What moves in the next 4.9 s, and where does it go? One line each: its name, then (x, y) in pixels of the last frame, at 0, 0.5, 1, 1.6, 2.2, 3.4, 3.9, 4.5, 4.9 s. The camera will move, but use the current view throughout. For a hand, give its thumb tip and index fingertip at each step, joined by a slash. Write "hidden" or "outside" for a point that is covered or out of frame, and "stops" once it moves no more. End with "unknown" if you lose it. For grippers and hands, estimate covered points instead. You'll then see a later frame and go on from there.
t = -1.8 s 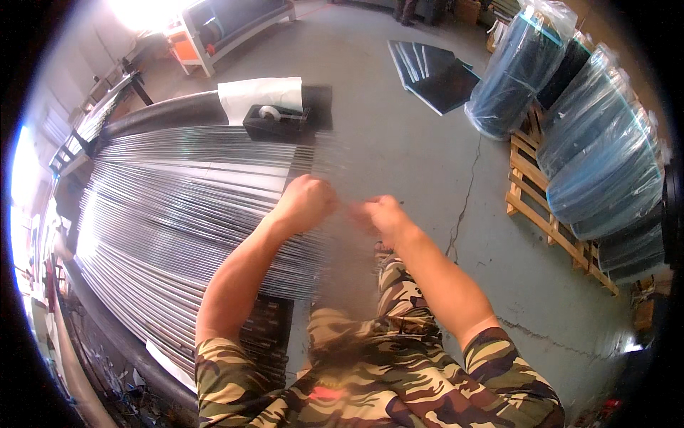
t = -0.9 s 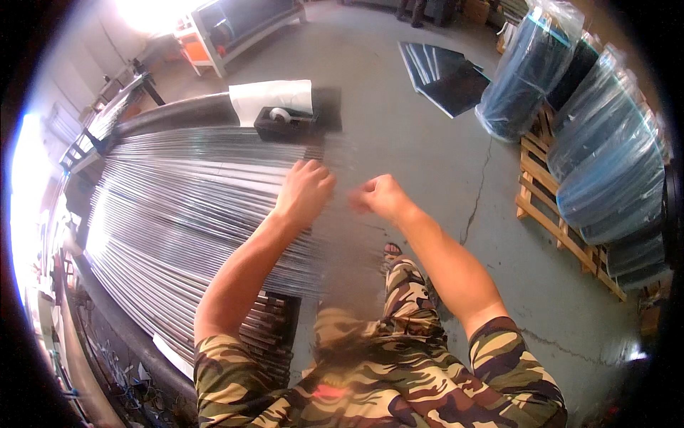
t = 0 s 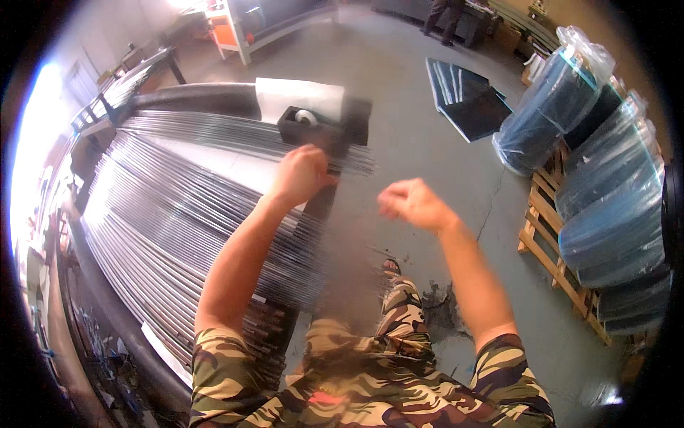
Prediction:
thin metal rod: hidden hidden hidden (225, 182) (235, 176) (234, 172) (232, 168) (232, 163) (235, 147)
left hand: (331, 178)/(316, 168) (342, 145)/(322, 117) (345, 144)/(341, 130) (340, 225)/(341, 222) (358, 218)/(363, 210) (343, 212)/(345, 209) (343, 209)/(338, 207) (330, 196)/(327, 193) (335, 181)/(324, 171)
right hand: (380, 202)/(378, 204) (343, 130)/(344, 127) (358, 137)/(361, 136) (390, 216)/(387, 217) (386, 201)/(376, 209) (365, 219)/(366, 220) (360, 217)/(360, 216) (361, 214)/(366, 218) (372, 221)/(373, 229)

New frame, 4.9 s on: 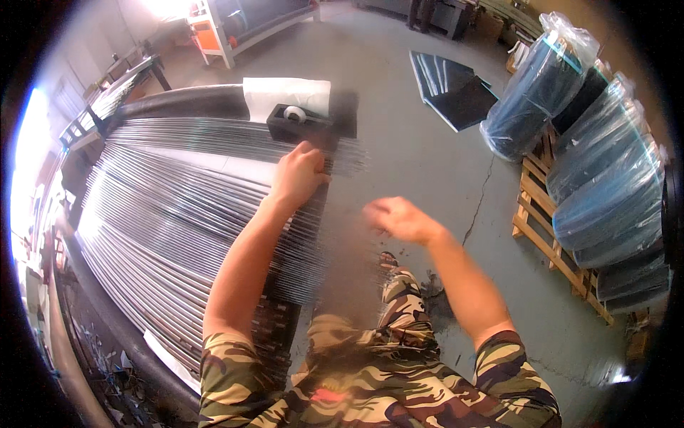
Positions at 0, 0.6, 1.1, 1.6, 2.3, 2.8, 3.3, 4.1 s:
left hand: (328, 175)/(316, 166) (333, 141)/(313, 109) (335, 139)/(332, 122) (353, 203)/(353, 191) (358, 212)/(357, 204) (353, 210)/(352, 206) (342, 208)/(342, 206) (327, 192)/(323, 186)
right hand: (367, 212)/(368, 221) (333, 121)/(334, 117) (348, 126)/(352, 124) (399, 184)/(386, 192) (389, 193)/(372, 204) (370, 207)/(369, 206) (364, 213)/(364, 213) (357, 217)/(358, 220)

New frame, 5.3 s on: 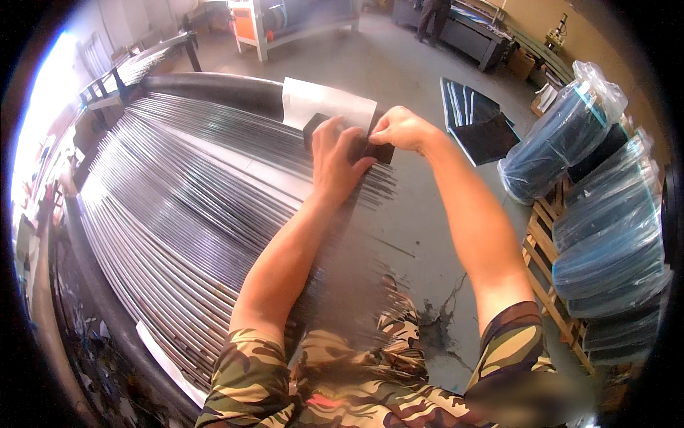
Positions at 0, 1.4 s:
left hand: (368, 161)/(361, 129) (404, 256)/(402, 247)
right hand: (374, 142)/(377, 141) (434, 240)/(413, 246)

